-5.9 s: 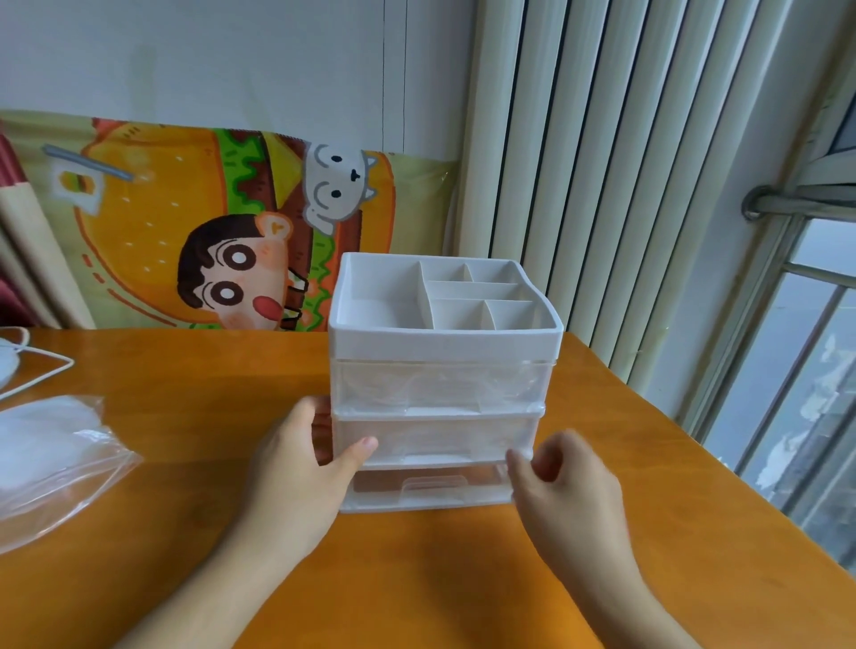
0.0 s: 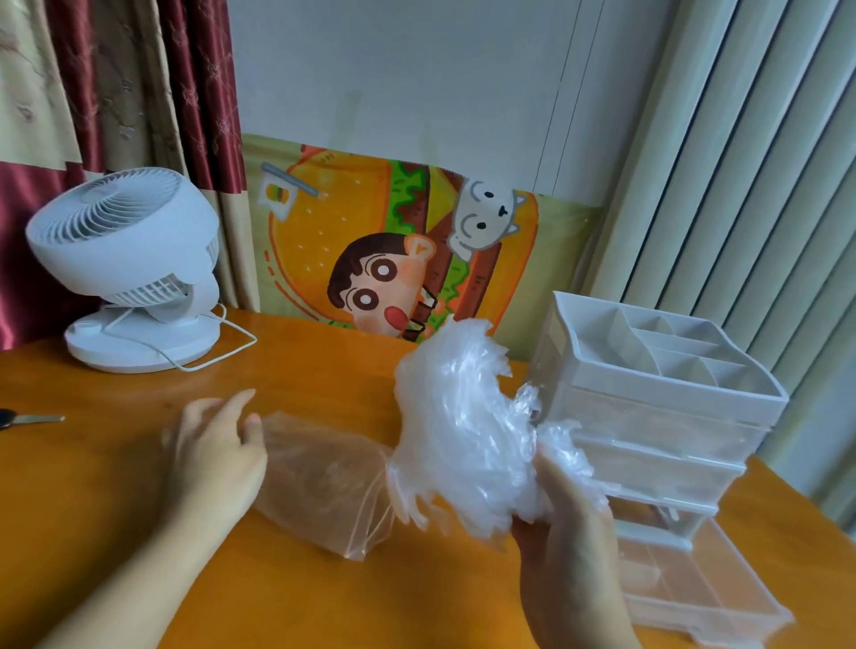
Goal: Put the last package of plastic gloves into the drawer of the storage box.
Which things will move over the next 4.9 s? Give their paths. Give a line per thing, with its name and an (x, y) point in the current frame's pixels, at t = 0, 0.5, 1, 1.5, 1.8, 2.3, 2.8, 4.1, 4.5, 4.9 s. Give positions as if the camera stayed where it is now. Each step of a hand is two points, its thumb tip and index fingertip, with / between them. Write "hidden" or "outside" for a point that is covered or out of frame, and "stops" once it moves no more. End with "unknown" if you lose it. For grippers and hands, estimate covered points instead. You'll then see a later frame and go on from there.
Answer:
large bundle of plastic gloves: hidden (383, 447) (374, 490) (411, 573) stops
small bunch of plastic gloves: hidden hidden (524, 451) (448, 469) (445, 458) (465, 468) (436, 443) (430, 442) (421, 441) (419, 439)
left hand: (251, 414)/(256, 397) (384, 441)/(383, 425) (382, 445)/(336, 424) (444, 467)/(432, 439) (406, 449)/(402, 453) (458, 507)/(462, 481) (430, 471)/(437, 433) (424, 474)/(434, 437) (411, 461)/(421, 434) (412, 458)/(422, 437)

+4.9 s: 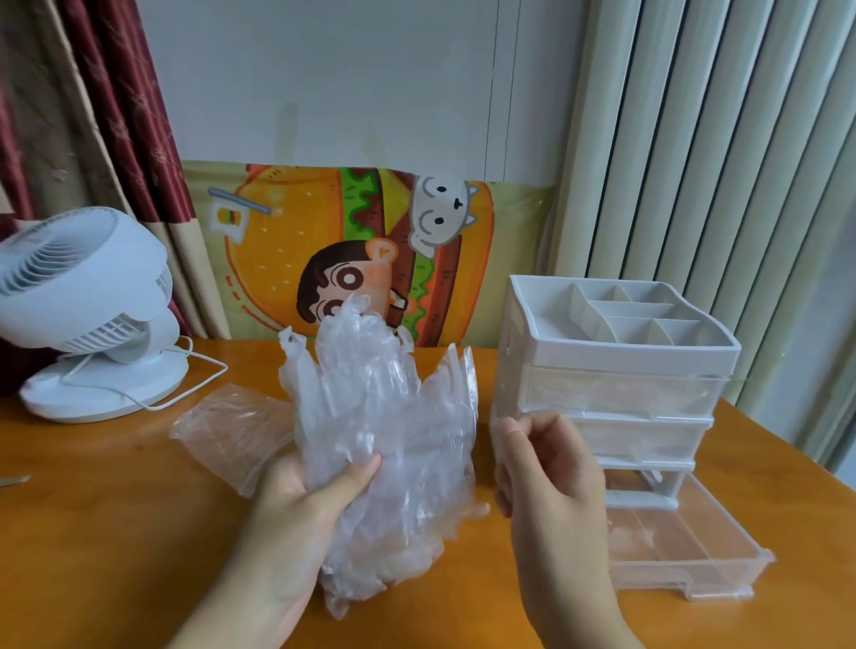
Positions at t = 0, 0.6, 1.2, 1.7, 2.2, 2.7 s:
small bunch of plastic gloves: (384, 442) (390, 449) (404, 469) (404, 459) (411, 449) (414, 457)
left hand: (378, 461)/(387, 439) (380, 454)/(394, 442) (402, 437)/(395, 434) (384, 441)/(374, 426) (383, 448)/(379, 432) (409, 461)/(404, 430)
right hand: (497, 421)/(503, 461) (442, 451)/(456, 476) (439, 459)/(455, 497) (447, 429)/(465, 436) (453, 453)/(443, 443) (446, 460)/(441, 437)

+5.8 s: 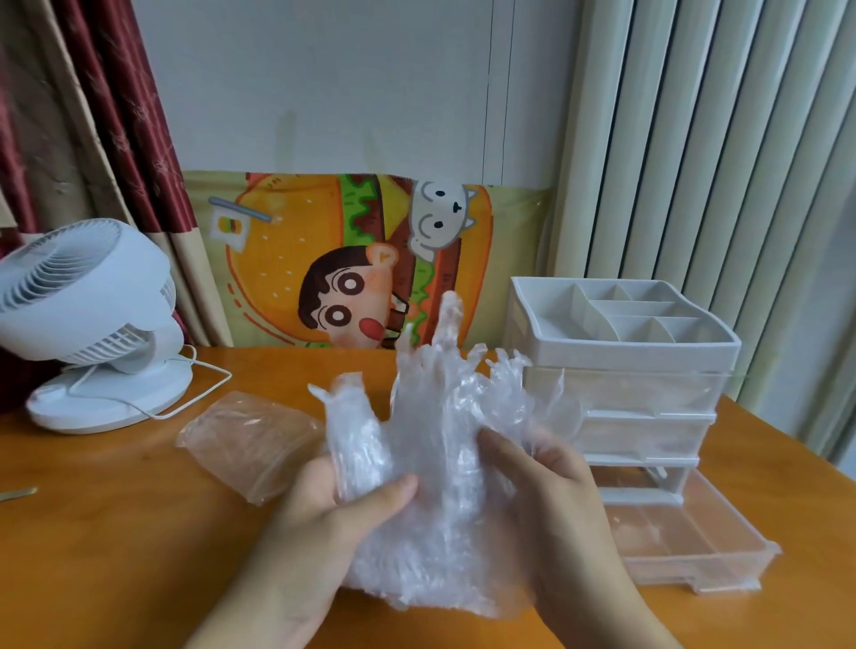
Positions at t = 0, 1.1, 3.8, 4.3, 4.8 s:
small bunch of plastic gloves: (435, 475) (411, 440) (387, 439) (397, 419) (589, 484)
left hand: (415, 495)/(404, 453) (398, 457)/(384, 421) unknown
right hand: (484, 434)/(463, 430) (457, 445)/(437, 442) (444, 454)/(448, 468) (464, 441)/(451, 432) (678, 464)/(694, 484)

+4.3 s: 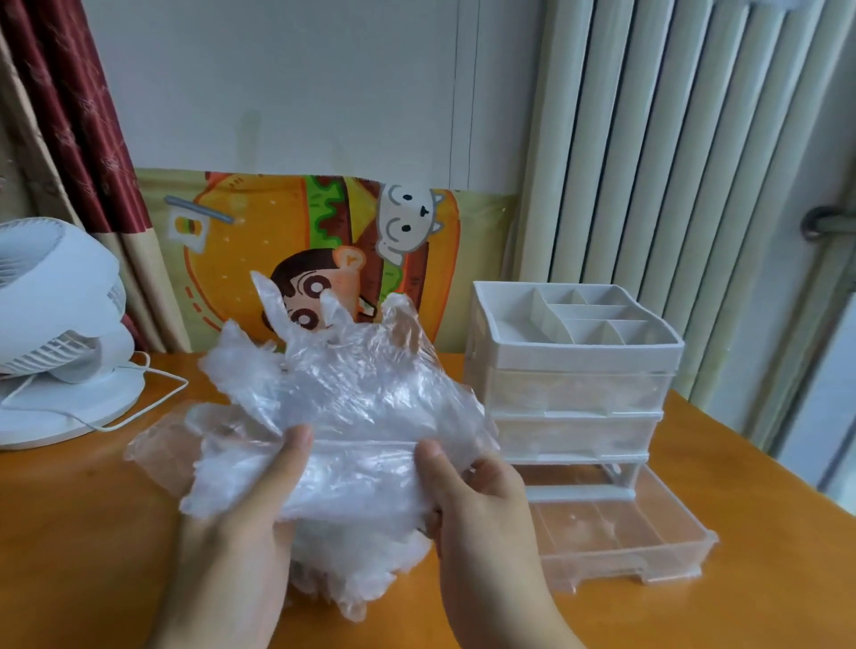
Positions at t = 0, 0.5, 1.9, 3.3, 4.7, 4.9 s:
small bunch of plastic gloves: (354, 426) (550, 483) (615, 512) (613, 528) (592, 526) (592, 524)
right hand: (421, 446)/(409, 437) (629, 461)/(643, 480) (664, 493)/(662, 500) (647, 461)/(652, 475) (602, 521)/(610, 525) (614, 523)/(604, 520)

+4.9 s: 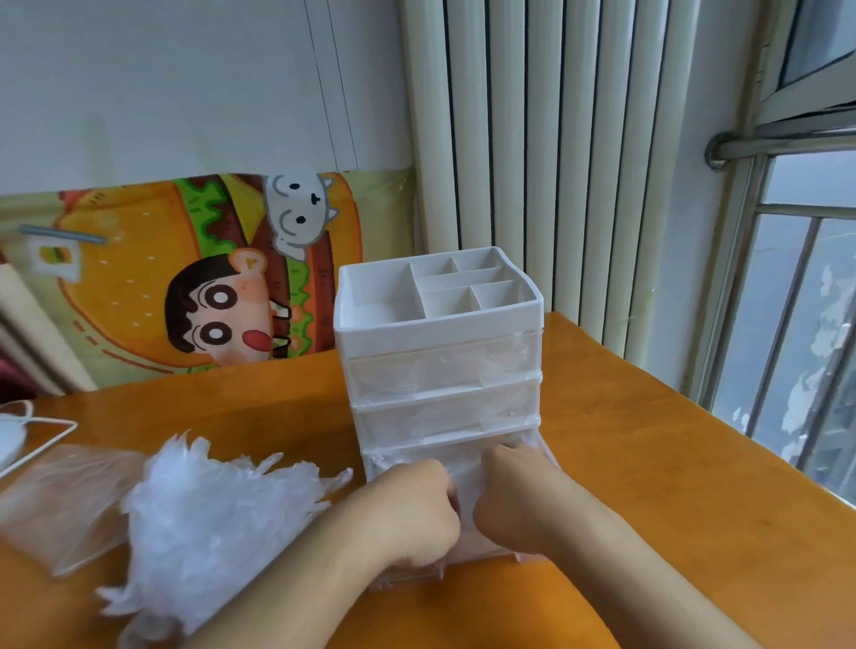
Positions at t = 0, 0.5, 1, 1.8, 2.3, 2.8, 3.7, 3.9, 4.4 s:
large bundle of plastic gloves: (214, 533) (214, 533) (154, 546) (161, 562) (145, 571) (44, 560) outside stops
small bunch of plastic gloves: (464, 502) (401, 505) stops
folded bunch of plastic gloves: hidden hidden hidden hidden hidden hidden (186, 540) (163, 546) (208, 550)
left hand: (436, 512)/(465, 514) (239, 477)/(245, 466) (196, 540)/(238, 514) (173, 515)/(152, 500) (174, 505)/(187, 504) (82, 472)/(77, 457) (190, 482)/(209, 449) (169, 496)/(200, 451) (173, 501)/(194, 499)
right hand: (492, 495)/(487, 492) (492, 471)/(467, 484) (217, 531)/(182, 482) (234, 565)/(208, 521) (262, 578)/(222, 524) (225, 588)/(188, 533) (169, 523)/(189, 512) (197, 509)/(199, 516) (275, 462)/(242, 479)

